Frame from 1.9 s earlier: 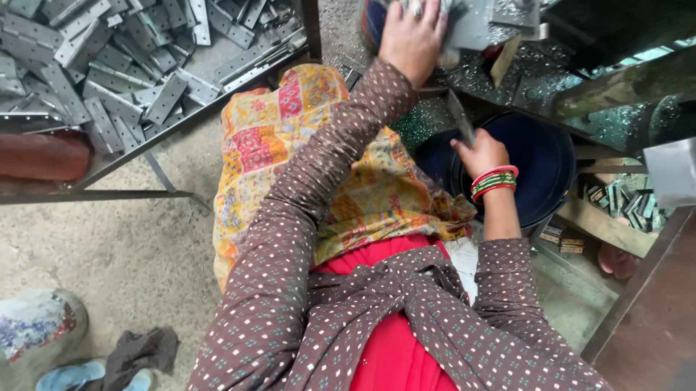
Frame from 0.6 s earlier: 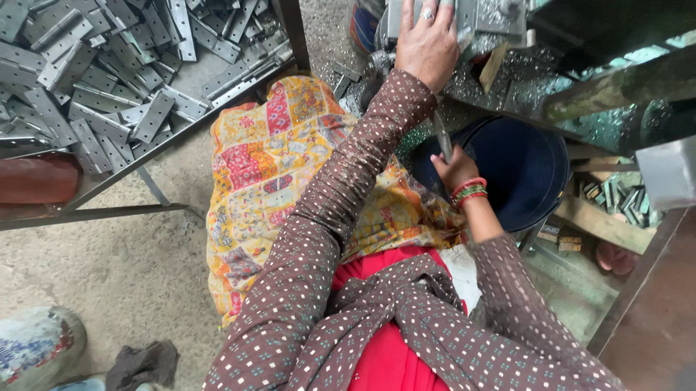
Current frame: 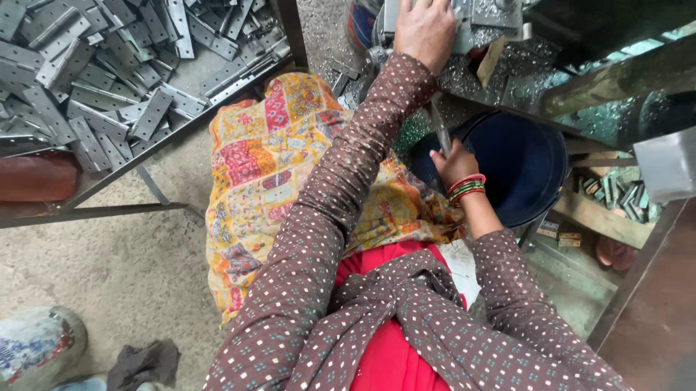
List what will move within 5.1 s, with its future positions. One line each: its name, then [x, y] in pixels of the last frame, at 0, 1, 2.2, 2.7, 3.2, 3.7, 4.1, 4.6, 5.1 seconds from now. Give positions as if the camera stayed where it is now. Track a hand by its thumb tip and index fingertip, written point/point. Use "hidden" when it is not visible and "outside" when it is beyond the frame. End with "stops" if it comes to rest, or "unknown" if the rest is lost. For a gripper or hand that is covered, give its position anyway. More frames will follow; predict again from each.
metal lever handle: [440, 128] [444, 124] [452, 118] [446, 122] [446, 118] [439, 130] stops
steel hinge: [458, 11] hidden [461, 26] [447, 17] [459, 18] [459, 17] [460, 9] stops
left hand: [445, 20]/[442, 10] [438, 10]/[435, 16] [449, 26]/[451, 10] [432, 8]/outside [446, 36]/[446, 12] [440, 29]/[442, 2] [444, 15]/[443, 3] [444, 14]/[442, 9] [440, 11]/[439, 7]
right hand: [434, 151]/[448, 151] [440, 148]/[459, 147] [444, 144]/[461, 145] [441, 144]/[462, 144] [443, 142]/[462, 143] [431, 148]/[443, 150] [439, 146]/[456, 145] [436, 149]/[459, 150] [433, 147]/[447, 148]

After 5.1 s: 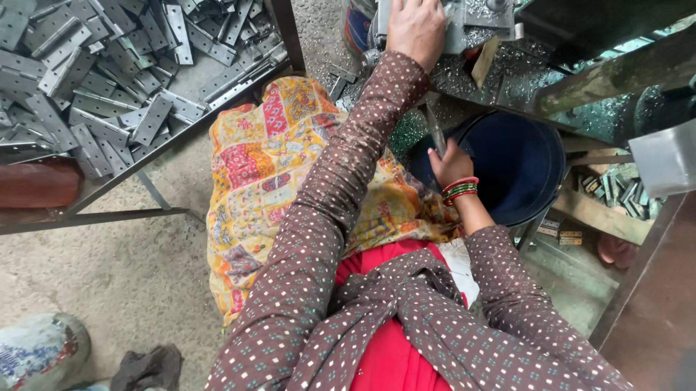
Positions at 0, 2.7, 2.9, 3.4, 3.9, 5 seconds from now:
right hand: [430, 149]/[443, 150] [427, 141]/[446, 141] [424, 143]/[444, 144] [426, 144]/[444, 141] [416, 151]/[429, 151] [419, 145]/[434, 146]

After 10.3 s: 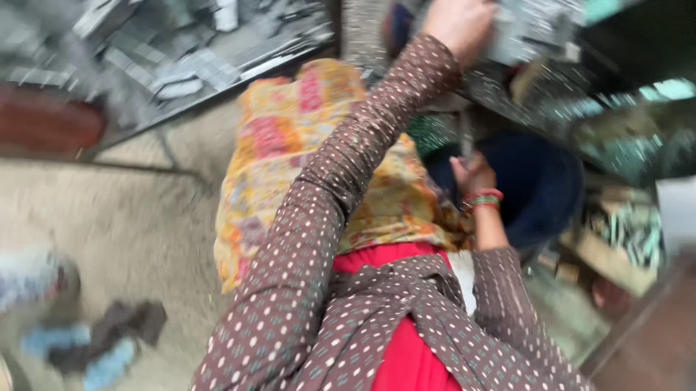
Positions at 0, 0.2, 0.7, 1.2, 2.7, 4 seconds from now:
metal lever handle: [465, 135] [483, 134] [487, 130] [491, 127] [478, 130] [470, 136]
left hand: [484, 23]/[486, 17] [408, 18]/outside unknown
right hand: [452, 156]/[467, 156] [468, 155]/[483, 159] [475, 163]/[489, 171] [479, 162]/[493, 172] [469, 151]/[490, 157] [460, 157]/[475, 162]

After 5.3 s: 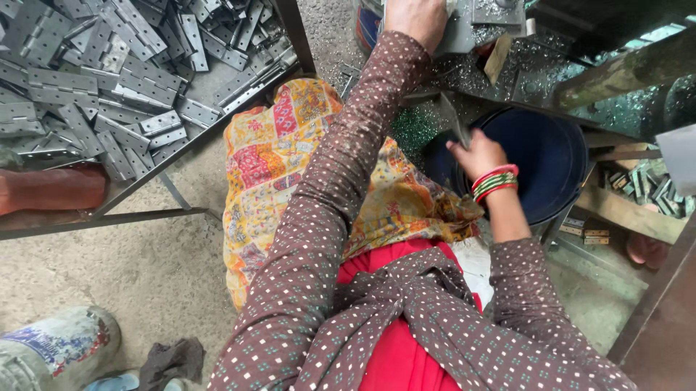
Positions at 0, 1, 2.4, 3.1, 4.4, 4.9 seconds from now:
metal lever handle: [455, 121] [455, 116] [445, 125] [451, 121] [446, 106] [455, 109]
steel hinge: hidden [430, 9] [462, 7] hidden hidden hidden
left hand: [438, 6]/[430, 12] [428, 19]/[406, 2] [448, 6]/[440, 4] [447, 3]/[442, 6] [220, 59]/[219, 61] [203, 75]/[200, 72]

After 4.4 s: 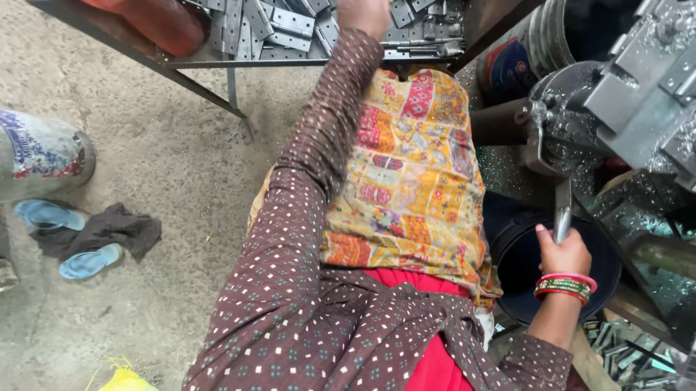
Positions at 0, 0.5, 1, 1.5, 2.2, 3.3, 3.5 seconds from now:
metal lever handle: [562, 201] [565, 208] [558, 190] [556, 201] [541, 204] [547, 201] [538, 200]
steel hinge: hidden hidden outside [640, 116] [647, 129] [642, 121] [646, 123]
left hand: [386, 17]/[382, 17] [354, 17]/[352, 12] outside [613, 123]/[631, 97] [629, 132]/[640, 109] [627, 117]/[626, 109] [629, 118]/[629, 110]
right hand: [539, 224]/[549, 235] [541, 230]/[550, 242] [538, 215]/[555, 225] [540, 220]/[555, 230] [527, 216]/[538, 226] [528, 217]/[539, 227] [519, 216]/[528, 226]

